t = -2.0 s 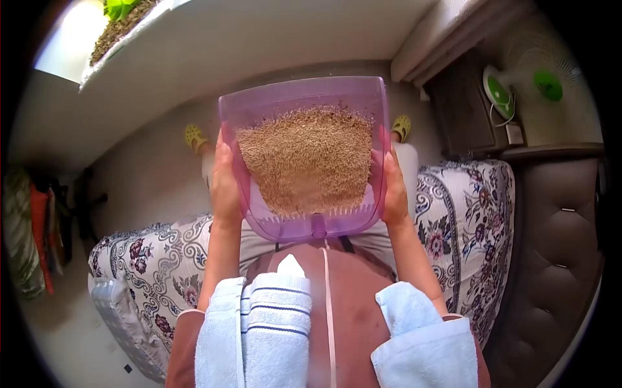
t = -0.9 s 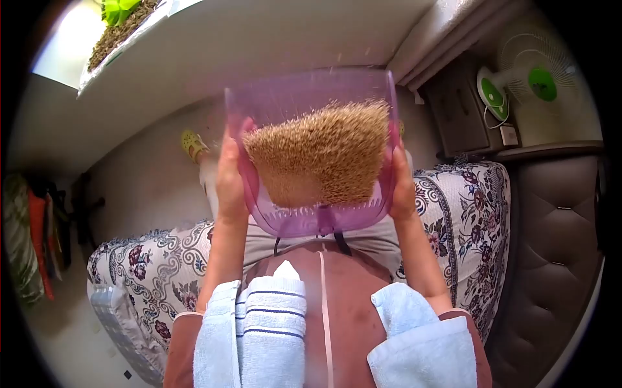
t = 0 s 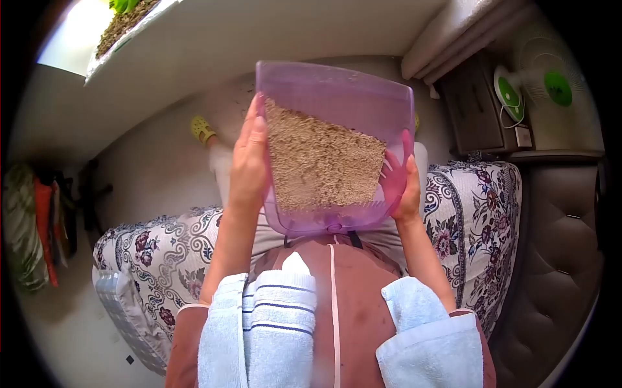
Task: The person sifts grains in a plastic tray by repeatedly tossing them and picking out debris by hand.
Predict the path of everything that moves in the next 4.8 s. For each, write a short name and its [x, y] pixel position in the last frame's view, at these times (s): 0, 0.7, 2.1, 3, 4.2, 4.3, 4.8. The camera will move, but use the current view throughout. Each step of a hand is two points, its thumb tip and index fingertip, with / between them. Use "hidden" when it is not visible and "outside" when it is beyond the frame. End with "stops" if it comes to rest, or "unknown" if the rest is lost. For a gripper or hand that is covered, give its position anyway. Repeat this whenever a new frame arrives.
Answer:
purple plastic tray of grains: [332, 152] [329, 144] [338, 150] [335, 154] [326, 158] [326, 159] [325, 164]
left hand: [258, 120]/[262, 96] [247, 126]/[252, 102] [251, 117]/[261, 98] [256, 124]/[264, 105] [316, 162]/[324, 147] [320, 172]/[328, 158] [306, 130]/[303, 84]
right hand: [412, 158]/[397, 134] [406, 152]/[395, 129] [423, 155]/[413, 129] [413, 165]/[405, 141] [382, 180]/[391, 135] [381, 182]/[391, 138] [380, 184]/[384, 137]

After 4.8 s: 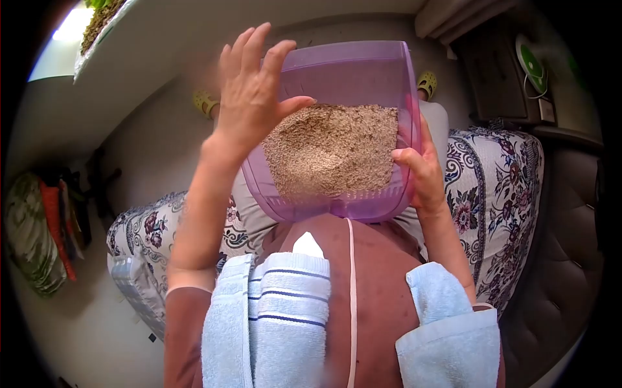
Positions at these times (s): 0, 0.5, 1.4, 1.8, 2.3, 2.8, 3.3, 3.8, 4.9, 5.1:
purple plastic tray of grains: [330, 132] [325, 135] [322, 135] [319, 132] [330, 113] [341, 84] [351, 81] [358, 110] [350, 85] [346, 115]
left hand: [305, 93]/[295, 39] [313, 107]/[301, 48] [301, 60]/[302, 67] [299, 54]/[301, 66] [234, 78]/[254, 66] [210, 52]/[228, 24] [205, 61]/[222, 28] [269, 53]/[281, 38] [221, 50]/[241, 26] [251, 78]/[265, 60]
right hand: [397, 155]/[401, 99] [394, 152]/[393, 99] [390, 144]/[386, 98] [388, 141]/[384, 98] [402, 129]/[404, 85] [457, 114]/[444, 79] [460, 116]/[447, 81] [441, 135]/[427, 110] [451, 115]/[447, 82] [432, 128]/[425, 102]

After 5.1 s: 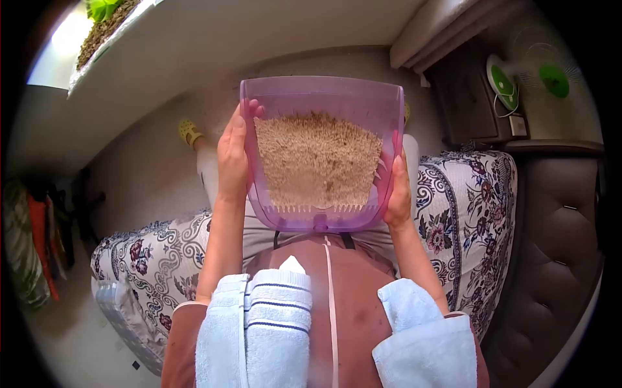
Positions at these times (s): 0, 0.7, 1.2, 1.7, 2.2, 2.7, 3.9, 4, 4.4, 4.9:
purple plastic tray of grains: [322, 153] [330, 151] [320, 162] [317, 147] [317, 145] [314, 135] [326, 153] [327, 159] [326, 151] [331, 140]
left hand: [238, 119]/[251, 101] [237, 111]/[251, 92] [240, 123]/[250, 106] [226, 108]/[232, 87] [228, 110]/[231, 84] [219, 100]/[223, 74] [238, 116]/[243, 89] [241, 115]/[247, 92] [237, 111]/[243, 85] [235, 102]/[241, 72]
right hand: [399, 160]/[394, 137] [415, 160]/[408, 132] [395, 141]/[388, 118] [404, 98]/[400, 74] [402, 113]/[403, 85] [410, 113]/[412, 85] [415, 143]/[419, 114] [413, 137]/[418, 109] [415, 138]/[420, 109] [431, 128]/[436, 101]

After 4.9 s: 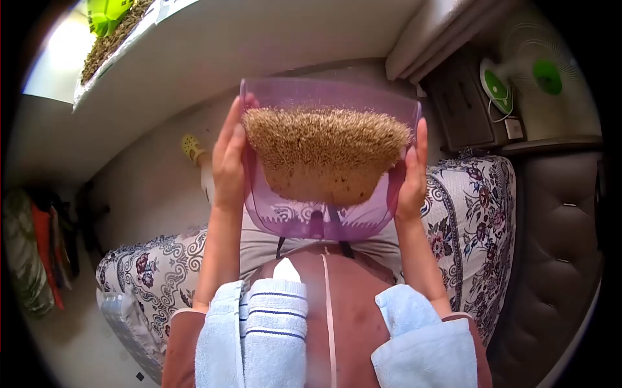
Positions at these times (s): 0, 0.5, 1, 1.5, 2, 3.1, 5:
purple plastic tray of grains: [328, 158] [334, 148] [332, 157] [327, 137] [330, 169] [339, 176] [396, 110]
left hand: [238, 125]/[242, 96] [231, 101]/[238, 68] [253, 102]/[258, 69] [205, 102]/[213, 66] [243, 127]/[251, 104] [257, 141]/[274, 134] [264, 91]/[255, 80]
right hand: [422, 142]/[426, 115] [440, 143]/[444, 113] [419, 149]/[421, 123] [458, 130]/[452, 91] [417, 149]/[421, 119] [401, 165]/[414, 119] [429, 101]/[437, 77]

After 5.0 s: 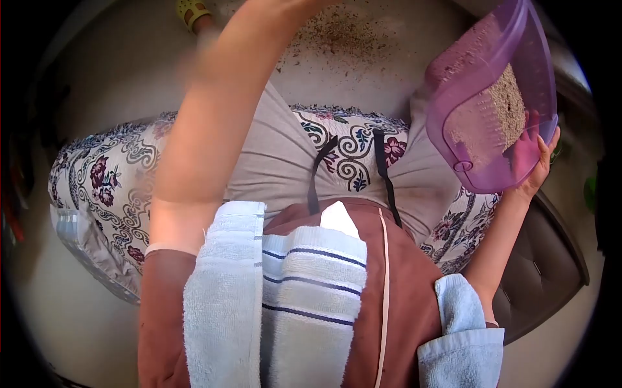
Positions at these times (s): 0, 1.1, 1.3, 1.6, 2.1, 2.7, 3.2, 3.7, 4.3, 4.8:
purple plastic tray of grains: [494, 102] [496, 116] [492, 106] [497, 89] [486, 140] [484, 170] [475, 176] [477, 178] [435, 138] [401, 127]
left hand: outside [503, 114]/[477, 61] [493, 90]/[465, 50] [468, 65]/[439, 13] [435, 40]/[421, 13] [467, 72]/[449, 23] [438, 65]/[420, 9] [482, 88]/[458, 22] [358, 45]/[343, 18] [320, 35]/[312, 18]
right hand: [538, 137]/[551, 122] [526, 154]/[539, 141] [527, 141]/[539, 130] [544, 144]/[537, 111] [531, 176]/[529, 141] [523, 200]/[527, 169] [513, 208]/[515, 174] [511, 204]/[511, 168] [497, 164]/[489, 129] [481, 155]/[469, 121]

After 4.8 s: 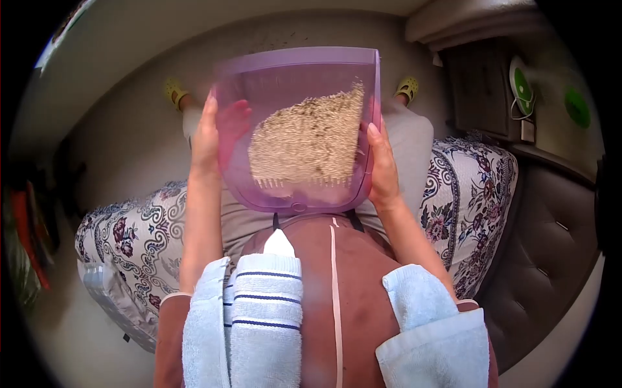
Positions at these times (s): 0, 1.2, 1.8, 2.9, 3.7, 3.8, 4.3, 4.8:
purple plastic tray of grains: [298, 131] [309, 127] [300, 132] [320, 131] [342, 163] [341, 164] [333, 165] [332, 165]
left hand: [221, 96]/[225, 85] [220, 105]/[225, 89] [218, 97]/[225, 85] [228, 116]/[236, 97] [334, 146]/[354, 131] [332, 145]/[348, 133] [290, 133]/[300, 124] [292, 123]/[297, 118]
right hand: [381, 122]/[371, 101] [387, 124]/[378, 101] [383, 122]/[372, 104] [389, 113]/[378, 79] [406, 128]/[374, 81] [406, 132]/[371, 80] [403, 135]/[368, 81] [400, 134]/[367, 81]

